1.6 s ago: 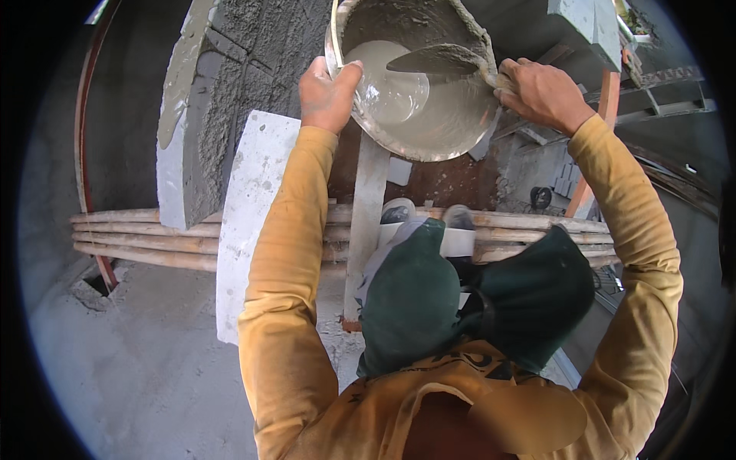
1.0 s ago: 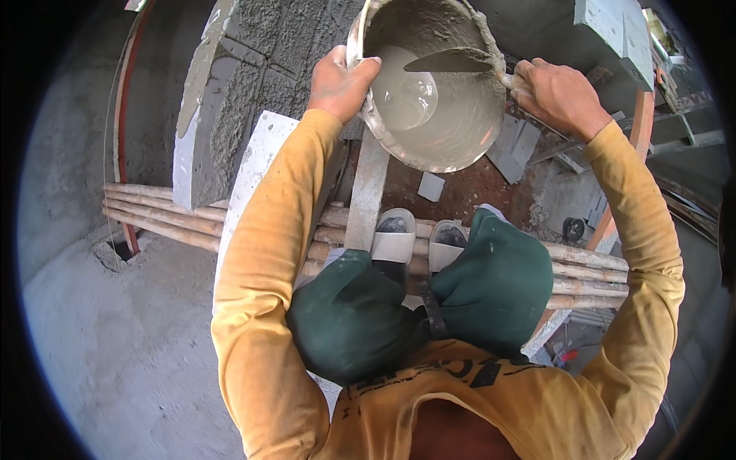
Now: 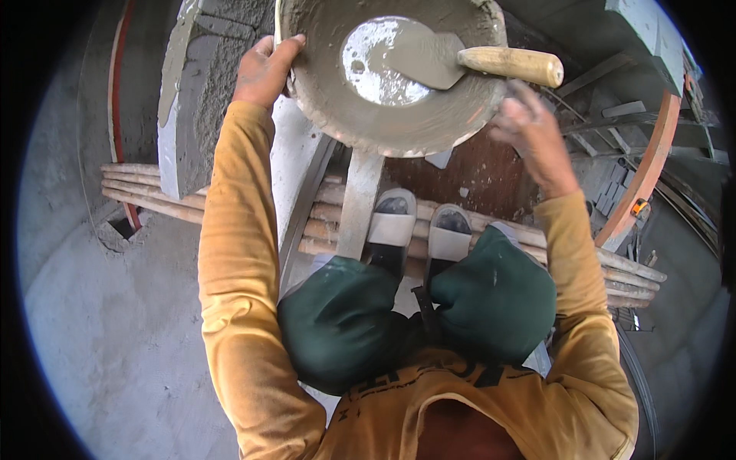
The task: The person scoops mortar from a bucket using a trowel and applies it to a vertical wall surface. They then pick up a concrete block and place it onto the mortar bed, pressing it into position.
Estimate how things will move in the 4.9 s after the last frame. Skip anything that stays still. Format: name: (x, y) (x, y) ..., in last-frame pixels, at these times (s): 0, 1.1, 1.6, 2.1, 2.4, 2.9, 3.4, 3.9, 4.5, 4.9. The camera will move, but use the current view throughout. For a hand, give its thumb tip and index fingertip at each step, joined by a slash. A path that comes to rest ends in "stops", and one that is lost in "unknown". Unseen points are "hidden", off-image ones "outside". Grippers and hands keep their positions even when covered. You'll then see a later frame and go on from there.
mortar bucket: (391, 60) (409, 63) (413, 54) (434, 49) (337, 13) (258, 24) (246, 7) (234, 35) (228, 42) (240, 42)
wooden-handled trowel: (458, 58) (458, 58) (458, 58) (456, 64) (385, 31) (329, 1) (286, 21) hidden hidden outside
left hand: (301, 36)/(299, 49) (403, 222)/(380, 212) (309, 50)/(309, 54) (371, 40)/(364, 41) (304, 4)/(292, 8) outside/(204, 18) (195, 30)/(196, 40) (206, 61)/(206, 68) (202, 73)/(203, 79) (208, 60)/(208, 67)
right hand: (510, 91)/(516, 80) (483, 109)/(480, 112) (492, 115)/(488, 113) (534, 92)/(552, 86) (442, 58)/(476, 46) outside (370, 52)/(367, 15) unknown

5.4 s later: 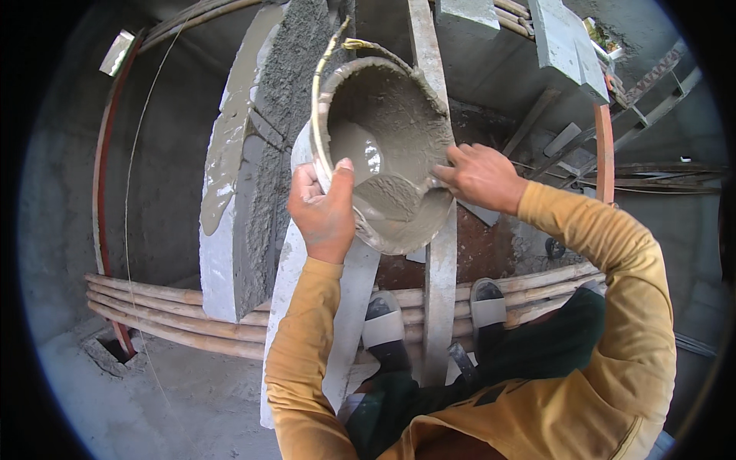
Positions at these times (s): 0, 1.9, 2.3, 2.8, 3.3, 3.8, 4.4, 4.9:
mortar bucket: (377, 155) (336, 147) (357, 155) (347, 138) (352, 149) (353, 148) (349, 152) (373, 132)
wooden-handled trowel: (408, 193) (403, 97) (427, 190) (355, 30) (286, 16) (285, 29) (425, 104) (426, 158)
left hand: (341, 162)/(332, 171) (321, 156)/(317, 173) (366, 151)/(357, 165) (328, 144)/(325, 163) (338, 155)/(334, 171) (337, 156)/(333, 171) (365, 133)/(354, 147) (344, 130)/(340, 145)
right hand: (456, 189)/(441, 170) (456, 91)/(461, 82) (440, 184)/(445, 178) (393, 22)/(412, 41) outside (337, 18)/(317, 10) (471, 115)/(473, 99) (463, 150)/(465, 158)

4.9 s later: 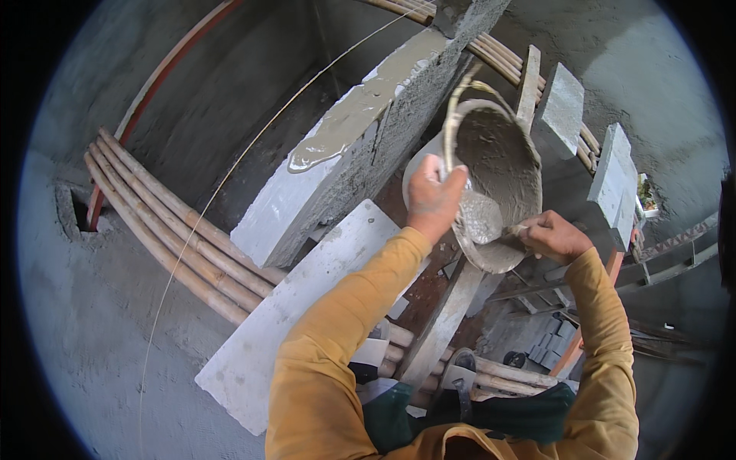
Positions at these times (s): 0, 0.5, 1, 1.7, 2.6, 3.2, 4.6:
mortar bucket: (483, 184) (454, 177) (431, 184) (444, 171) (457, 187) (586, 263) (591, 359)
wooden-handled trowel: (495, 225) (484, 72) (414, 128) (387, 197) (532, 178) (598, 217) hidden
left hand: (463, 169)/(452, 177) (440, 174)/(428, 187) (438, 181)/(428, 191) (449, 186)/(432, 177) (447, 177)/(439, 187) (520, 211)/(510, 211) (330, 246)/(320, 237)
right hand: (527, 233)/(522, 240) (505, 89)/(511, 101) (434, 135)/(427, 152) (435, 231)/(439, 209) (563, 222)/(560, 209) (601, 282)/(614, 256) (506, 450)/(509, 444)

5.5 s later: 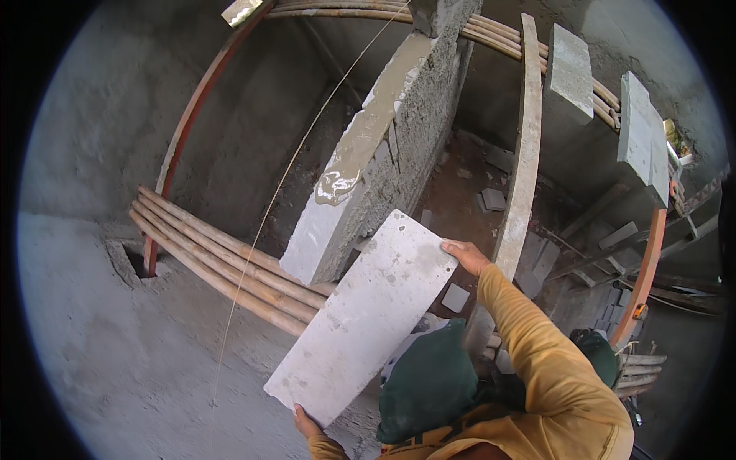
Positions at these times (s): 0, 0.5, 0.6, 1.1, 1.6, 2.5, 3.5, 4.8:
white concrete block: (362, 316) (368, 327) (372, 328) (450, 312) (487, 283) (480, 280) (475, 275) (398, 161)
left hand: (294, 405)/(301, 401) (269, 414)/(275, 410) (264, 413)/(270, 410) (301, 380)/(302, 380) (362, 357)/(357, 362) (402, 369)/(378, 347) (398, 372)/(363, 340) (379, 313)/(297, 298)
right hand: (442, 246)/(441, 243) (448, 254)/(452, 244) (456, 250)/(461, 244) (552, 211)/(557, 216) (570, 169)/(572, 176) (571, 165)/(580, 168) (488, 274)/(479, 267) (424, 99)/(403, 102)

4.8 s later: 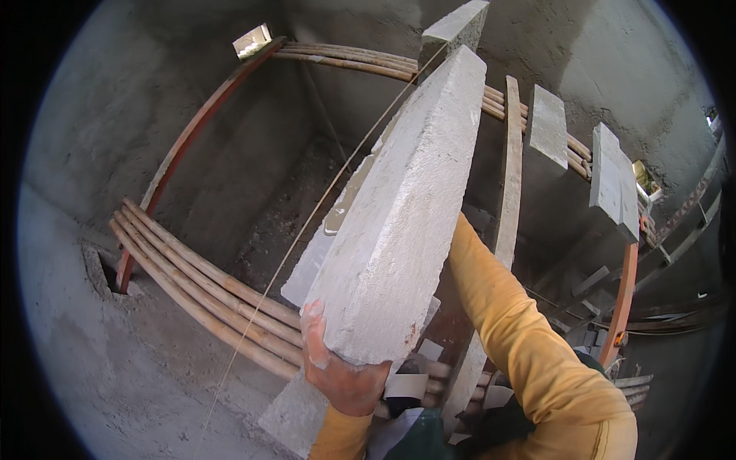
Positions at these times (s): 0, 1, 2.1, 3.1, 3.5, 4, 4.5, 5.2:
white concrete block: (405, 201) (366, 167) (353, 156) (358, 184) (364, 182) (369, 176) (366, 166) (343, 200)
left hand: (394, 336)/(320, 313) (331, 311)/(265, 286) (308, 270)/(249, 243) (349, 294)/(298, 263) (349, 294)/(301, 262) (344, 295)/(300, 266) (339, 291)/(301, 268) (340, 289)/(303, 270)
right hand: (430, 148)/(408, 150) (428, 121)/(418, 122) (391, 122)/(406, 122) (393, 85)/(413, 97) (397, 82)/(417, 94) (421, 74)/(434, 96) (392, 95)/(417, 111) (345, 121)/(368, 97)

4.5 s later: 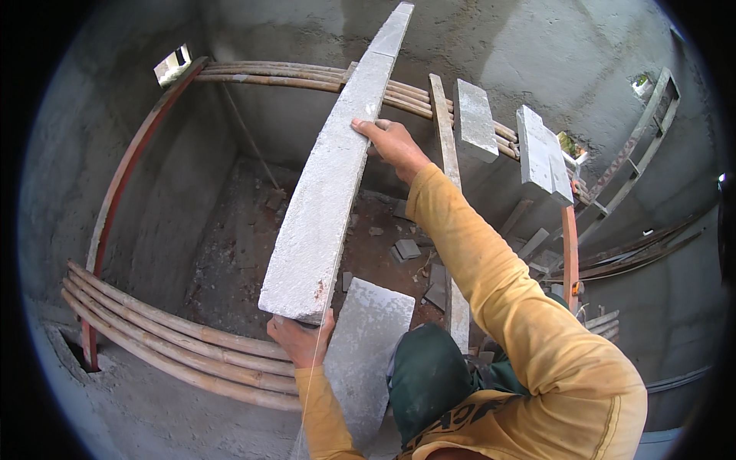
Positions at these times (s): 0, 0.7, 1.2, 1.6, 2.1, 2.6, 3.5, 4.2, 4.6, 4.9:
white concrete block: (328, 190) (314, 227) (307, 199) stops
mottled grey concrete block: (362, 359) (362, 359) (362, 359) (362, 359) (362, 359) (362, 359) (362, 359) (362, 359) (362, 359) (351, 381)
left hand: (328, 315)/(286, 303) (330, 313)/(289, 304) (223, 360)/(201, 328) (217, 333)/(213, 283) (211, 333)/(201, 302) (210, 314)/(199, 302) (341, 403)/(315, 412) (344, 402)/(317, 408) (348, 406)/(321, 410) outside
right hand: (356, 121)/(371, 130) (320, 154)/(333, 125) (443, 143)/(427, 129) (526, 247)/(512, 243) (554, 263)/(531, 260) (565, 278)/(542, 271) (525, 281)/(513, 272) (503, 279)/(488, 270) (487, 278)/(474, 272) (410, 272)/(409, 268)

